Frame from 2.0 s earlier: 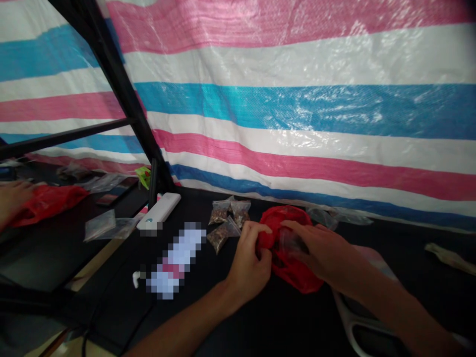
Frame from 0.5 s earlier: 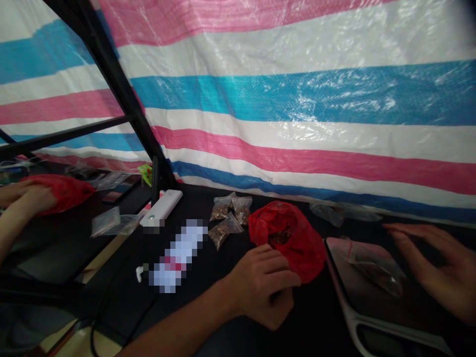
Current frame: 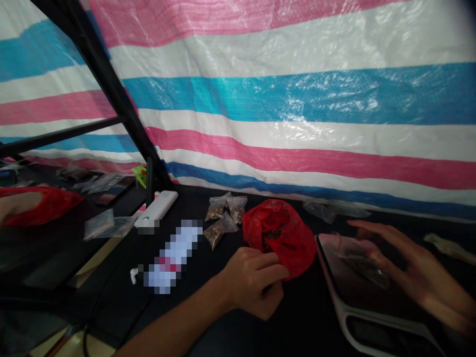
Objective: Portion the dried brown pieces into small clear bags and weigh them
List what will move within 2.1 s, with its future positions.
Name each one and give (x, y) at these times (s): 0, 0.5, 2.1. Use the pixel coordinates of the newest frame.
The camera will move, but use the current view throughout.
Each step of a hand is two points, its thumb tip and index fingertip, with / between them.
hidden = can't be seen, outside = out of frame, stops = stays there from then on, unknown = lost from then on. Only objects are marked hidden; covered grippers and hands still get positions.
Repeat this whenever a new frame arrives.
small clear zip bag of brown pieces: (364, 266) (361, 252) (253, 233)
left hand: (274, 281)/(287, 284) (249, 235)/(257, 233) (267, 240)/(259, 213)
right hand: (364, 249)/(353, 226) (344, 249)/(340, 235) unknown

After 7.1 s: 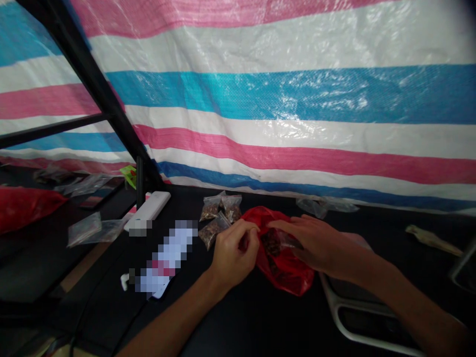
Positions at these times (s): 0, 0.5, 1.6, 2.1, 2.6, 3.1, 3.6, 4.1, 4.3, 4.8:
small clear zip bag of brown pieces: (287, 241) (311, 238) (350, 249) (344, 245) (302, 233) (283, 227) (316, 240) (358, 258) (358, 258) (352, 252)
red plastic bag of dried brown pieces: (277, 249) (275, 245) (279, 235) (280, 236) (278, 237) stops
left hand: (253, 230)/(260, 236) (274, 282)/(284, 283) (261, 247)/(271, 256) (259, 243)/(269, 251) (258, 242)/(268, 251) (259, 243)/(268, 253) (264, 251)/(274, 255) (278, 270)/(296, 263) (275, 267)/(295, 261) (269, 266)/(290, 264)
right hand: (284, 243)/(267, 227) (302, 244)/(287, 235) (358, 258)/(326, 228) (346, 258)/(333, 245) (303, 236)/(300, 241) (287, 233)/(280, 231) unknown

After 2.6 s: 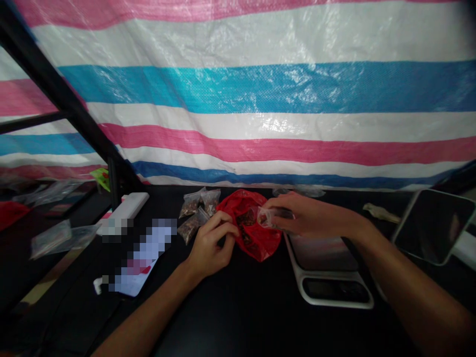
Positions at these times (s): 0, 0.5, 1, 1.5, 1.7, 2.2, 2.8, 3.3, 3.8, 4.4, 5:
small clear zip bag of brown pieces: (269, 217) (257, 214) (284, 223) (317, 233) (317, 233) (313, 230) (291, 221) (244, 230) (246, 236) stops
left hand: (232, 230)/(241, 236) (233, 231)/(240, 238) (238, 238)/(246, 240) (251, 253)/(266, 245) (248, 251)/(264, 243) (241, 250)/(258, 245) (253, 241)/(256, 227) (246, 225)/(248, 221) (244, 222)/(248, 235) (249, 229)/(251, 230) (250, 233)/(252, 233)
right hand: (270, 219)/(269, 225) (260, 220)/(254, 219) unknown

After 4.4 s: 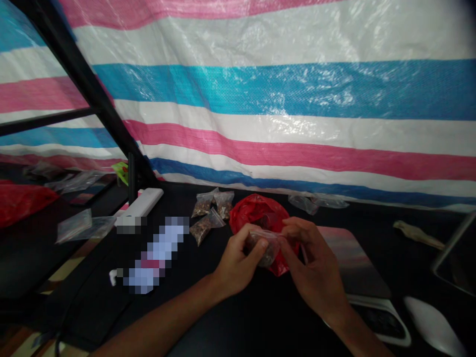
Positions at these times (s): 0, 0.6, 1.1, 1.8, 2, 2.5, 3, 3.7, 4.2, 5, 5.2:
small clear zip bag of brown pieces: (266, 247) (265, 250) (265, 249) (267, 256) (267, 258) (243, 228) (209, 203) stops
small clear zip bag: (303, 203) (303, 203) (303, 203) (303, 203) (303, 203) (303, 203) (303, 203) (303, 204) (263, 208) (259, 223) (251, 231)
left hand: (265, 239)/(266, 240) (267, 243)/(267, 243) (260, 237)/(263, 239) (265, 249)/(268, 252) (264, 251)/(266, 260) (229, 221)/(231, 227) (212, 203)/(197, 188) (229, 220)/(234, 209) (257, 238)/(248, 210) (271, 258)/(258, 208) (263, 242)/(259, 212)
right hand: (280, 237)/(280, 226) (274, 241)/(274, 236) (275, 244)/(276, 237) (272, 247)/(273, 242) (269, 250)/(270, 244) (285, 242)/(292, 225) (305, 228)/(313, 210) (316, 215)/(308, 216) (289, 239)/(281, 209) (284, 254)/(273, 224) (275, 269)/(264, 234)

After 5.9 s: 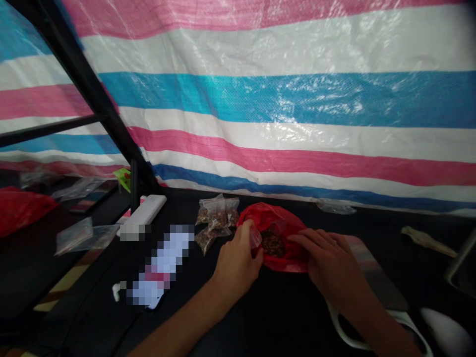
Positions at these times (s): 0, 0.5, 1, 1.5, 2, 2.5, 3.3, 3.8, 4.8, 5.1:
small clear zip bag: (254, 237) (251, 234) (250, 239) (248, 236) (246, 236) (243, 236) (244, 231) (256, 239) (257, 245) (261, 248)
small clear plastic scoop cup: hidden hidden (283, 234) (283, 245) (280, 245) (276, 241) (274, 241) (272, 235) (267, 242) (268, 245)
left hand: (260, 249)/(257, 226) (256, 240)/(258, 225) (266, 248)/(253, 224) (260, 245)/(253, 223) (257, 232)/(256, 225) (254, 228)/(254, 225) (256, 229)/(252, 218) (250, 245)/(259, 216) (271, 252)/(266, 238) (269, 256)/(267, 240)
right hand: (311, 250)/(287, 238) (290, 232)/(278, 218) (290, 239)/(282, 228) (287, 253)/(285, 241) (287, 252)/(278, 241) (289, 251)/(274, 238) (285, 245)/(274, 236) (279, 240)/(269, 226) (279, 248)/(262, 239) (271, 253)/(261, 240)

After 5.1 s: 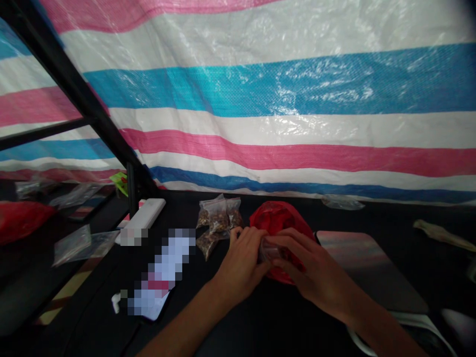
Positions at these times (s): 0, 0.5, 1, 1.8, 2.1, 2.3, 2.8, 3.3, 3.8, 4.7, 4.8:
small clear zip bag: (266, 251) (262, 255) (252, 239) (241, 236) (250, 239) (252, 241) (247, 238) (257, 247) (260, 249) (258, 249) (254, 246)
small clear plastic scoop cup: (273, 249) (293, 238) (298, 234) (277, 242) (277, 242) (280, 244) (279, 243) (269, 242) (269, 244) (288, 237) (284, 238)
left hand: (274, 260)/(272, 242) (270, 252)/(263, 250) (254, 243)/(254, 238) (259, 235)/(249, 234) (266, 239)/(257, 237) (269, 241)/(258, 238) (267, 236)/(258, 235) (265, 247)/(263, 240) (268, 250)/(266, 243) (263, 252)/(259, 245) (263, 250)/(257, 242)
right hand: (277, 257)/(266, 243) (298, 236)/(286, 229) (305, 236)/(295, 228) (283, 251)/(277, 236) (280, 249)/(276, 235) (278, 250)/(277, 238) (278, 246)/(276, 235) (278, 251)/(269, 232) (293, 255)/(266, 238) (293, 240)/(283, 233) (291, 241)/(282, 232)

